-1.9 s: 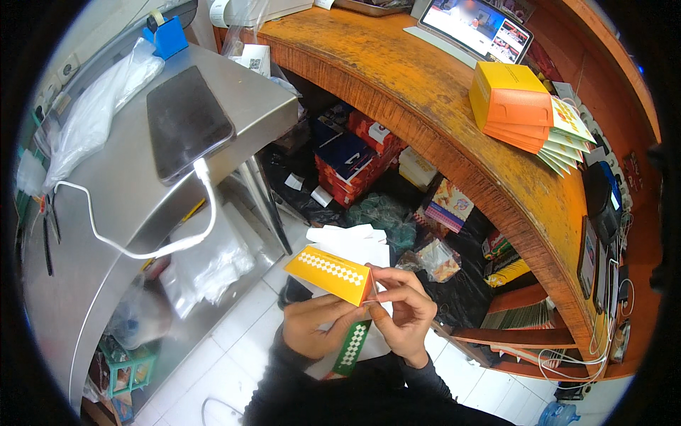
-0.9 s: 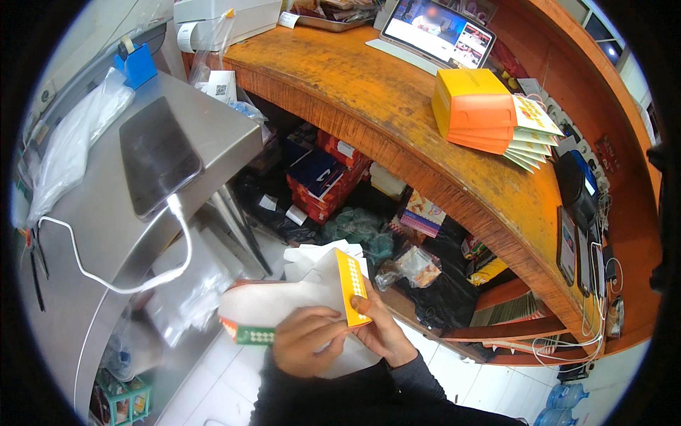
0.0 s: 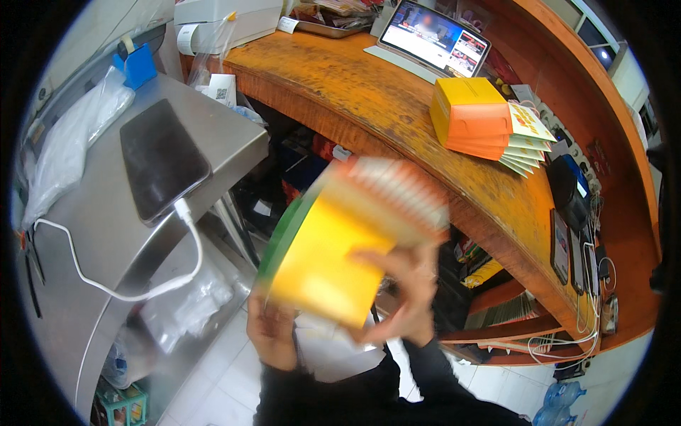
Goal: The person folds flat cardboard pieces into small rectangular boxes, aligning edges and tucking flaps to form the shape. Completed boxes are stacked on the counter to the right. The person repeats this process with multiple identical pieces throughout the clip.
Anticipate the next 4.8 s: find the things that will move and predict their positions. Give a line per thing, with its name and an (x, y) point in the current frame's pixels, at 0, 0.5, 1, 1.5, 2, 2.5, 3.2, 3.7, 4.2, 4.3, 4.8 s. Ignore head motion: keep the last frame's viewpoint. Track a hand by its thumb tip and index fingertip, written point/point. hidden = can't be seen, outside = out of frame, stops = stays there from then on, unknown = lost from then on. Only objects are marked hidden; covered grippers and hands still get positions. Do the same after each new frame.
yellow, orange and green printed cardboard box: (343, 243) (478, 111) (487, 104) stops
yellow, orange and green printed cardboard box: (338, 343) (338, 343) (338, 343) (338, 343) (346, 315) (372, 294) (352, 308) (360, 300) (357, 302) stops
left hand: (289, 305)/(264, 276) (297, 301)/(271, 273) (298, 304)/(271, 274) (302, 303)/(273, 274) (311, 307)/(286, 276) (316, 305)/(304, 288) (328, 324)/(327, 309) (335, 326)/(329, 322) (322, 322)/(315, 320) (321, 320)/(315, 320) (319, 314)/(311, 302)
right hand: (349, 313)/(359, 256) (456, 119)/(480, 111) (483, 141)/(522, 126) (334, 271)/(339, 241) (335, 264)/(337, 259) (373, 255)/(386, 244) (346, 301)/(349, 280) (339, 307)/(361, 284) (329, 315)/(332, 296) (328, 320)/(331, 300) (327, 337)/(317, 303)

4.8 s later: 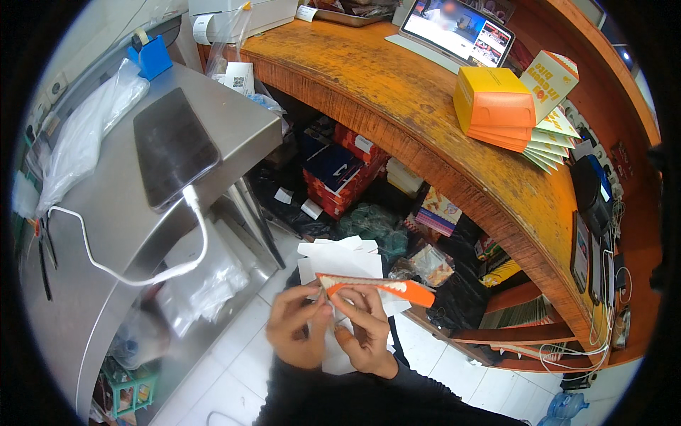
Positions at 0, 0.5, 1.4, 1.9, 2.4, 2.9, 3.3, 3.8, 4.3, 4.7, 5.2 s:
yellow, orange and green printed cardboard box: (362, 298) (338, 313) (327, 317) (307, 303) (347, 295) (348, 296) (334, 273) (360, 256) (410, 293) (413, 297) (406, 317)
left hand: (329, 306)/(323, 294) (293, 298)/(291, 291) (328, 327)/(320, 311) (320, 319)/(307, 299) (319, 312)/(298, 301) (322, 316)/(316, 302) (312, 318)/(310, 310) (342, 313)/(341, 297) (343, 310)/(340, 298) (349, 314)/(353, 300) (344, 321)/(338, 304)
right hand: (337, 330)/(328, 295) (371, 293)/(391, 261) (362, 348)/(359, 339) (336, 335)/(325, 301) (385, 298)/(380, 297) (370, 309)/(358, 294) (372, 289)/(409, 263) (367, 300)/(372, 286) (344, 321)/(351, 291) (351, 315)/(352, 286) (349, 327)/(349, 297)

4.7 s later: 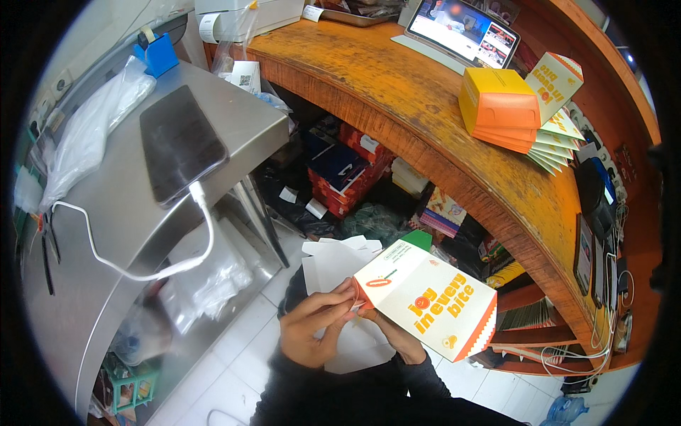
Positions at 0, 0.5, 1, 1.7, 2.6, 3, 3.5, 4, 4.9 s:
yellow, orange and green printed cardboard box: (417, 296) (410, 316) (323, 331) (292, 286) (279, 316) (301, 287) (367, 302) (367, 308) (379, 310)
left hand: (353, 313)/(357, 299) (347, 319)/(342, 303) (307, 304)/(291, 297) (336, 311)/(311, 278) (333, 316)/(301, 279) (283, 291)/(287, 272) (368, 349)/(356, 309) (351, 322)/(360, 316) (344, 319)/(341, 310)
right hand: (354, 314)/(356, 285) (352, 326)/(352, 296) (391, 282)/(421, 259) (371, 305)/(362, 287) (347, 332)/(330, 314) (361, 316)/(359, 273) (395, 294)/(390, 272) (353, 342)/(376, 305) (353, 325)/(356, 302)

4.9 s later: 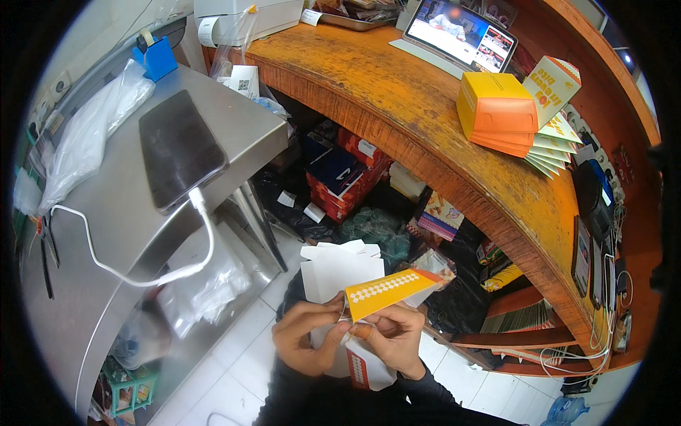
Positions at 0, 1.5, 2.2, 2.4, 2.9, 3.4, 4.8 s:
yellow, orange and green printed cardboard box: (378, 314) (329, 292) (320, 296) (321, 299) (307, 289) (356, 322) (508, 106)
left hand: (343, 323)/(340, 314) (334, 332)/(328, 310) (336, 319)/(327, 309) (351, 330)/(337, 314) (337, 321)/(321, 304) (340, 314)/(294, 266) (331, 311)/(303, 266)
right hand: (352, 329)/(355, 307) (359, 319)/(358, 307) (356, 319)/(359, 306) (353, 331)/(355, 319) (343, 341)/(327, 320) (386, 341)/(360, 293) (484, 114)/(522, 101)

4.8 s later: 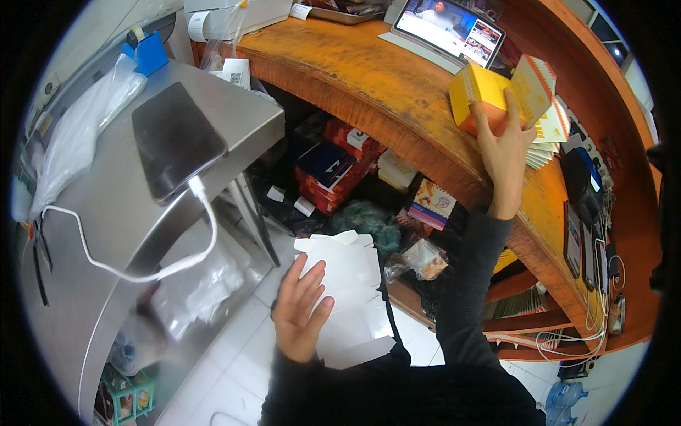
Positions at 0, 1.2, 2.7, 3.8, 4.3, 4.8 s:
yellow, orange and green printed cardboard box: (346, 300) (336, 300) (336, 297) (324, 298) (334, 309) (325, 304)
left hand: (331, 300)/(300, 256) (322, 296)/(298, 259) (318, 312)/(314, 320) (298, 314)/(284, 292) (324, 320)/(305, 298) (334, 319)/(331, 303)
right hand: (474, 103)/(511, 91) (340, 241)/(342, 234) (346, 302)/(357, 276) (321, 349)/(314, 310) (362, 313)/(355, 306) (372, 341)/(371, 320)

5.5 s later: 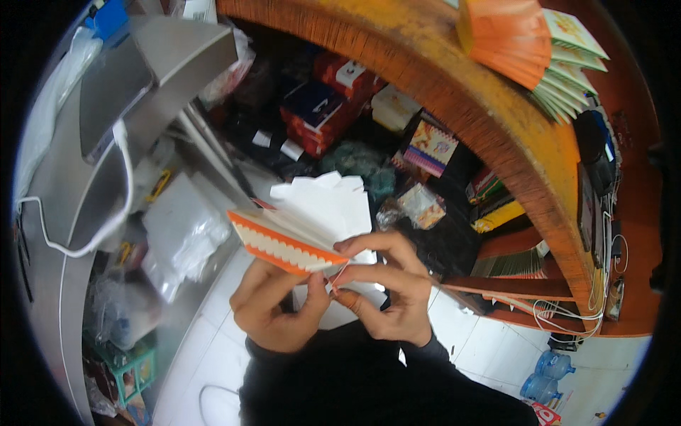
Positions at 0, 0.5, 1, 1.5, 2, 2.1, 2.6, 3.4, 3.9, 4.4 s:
yellow, orange and green printed cardboard box: (298, 243) (292, 232) (340, 221) (330, 217) (345, 182) (348, 181) (405, 274) (411, 292) (329, 279) (272, 232)
left hand: (317, 278)/(310, 256) (307, 271)/(292, 252) (332, 281)/(297, 232) (306, 281)/(309, 263) (330, 271)/(347, 243) (328, 262)/(326, 243) (332, 263)/(321, 260) (334, 285)/(331, 265) (283, 259)/(265, 253) (327, 275)/(296, 231)
right hand: (340, 295)/(338, 276) (324, 280)/(339, 269) (369, 253)/(373, 207) (366, 239)/(390, 200) (355, 246)/(363, 225) (365, 236)/(368, 221) (325, 277)/(330, 245) (337, 298)/(340, 258) (364, 223)/(404, 190) (355, 251)/(330, 233)

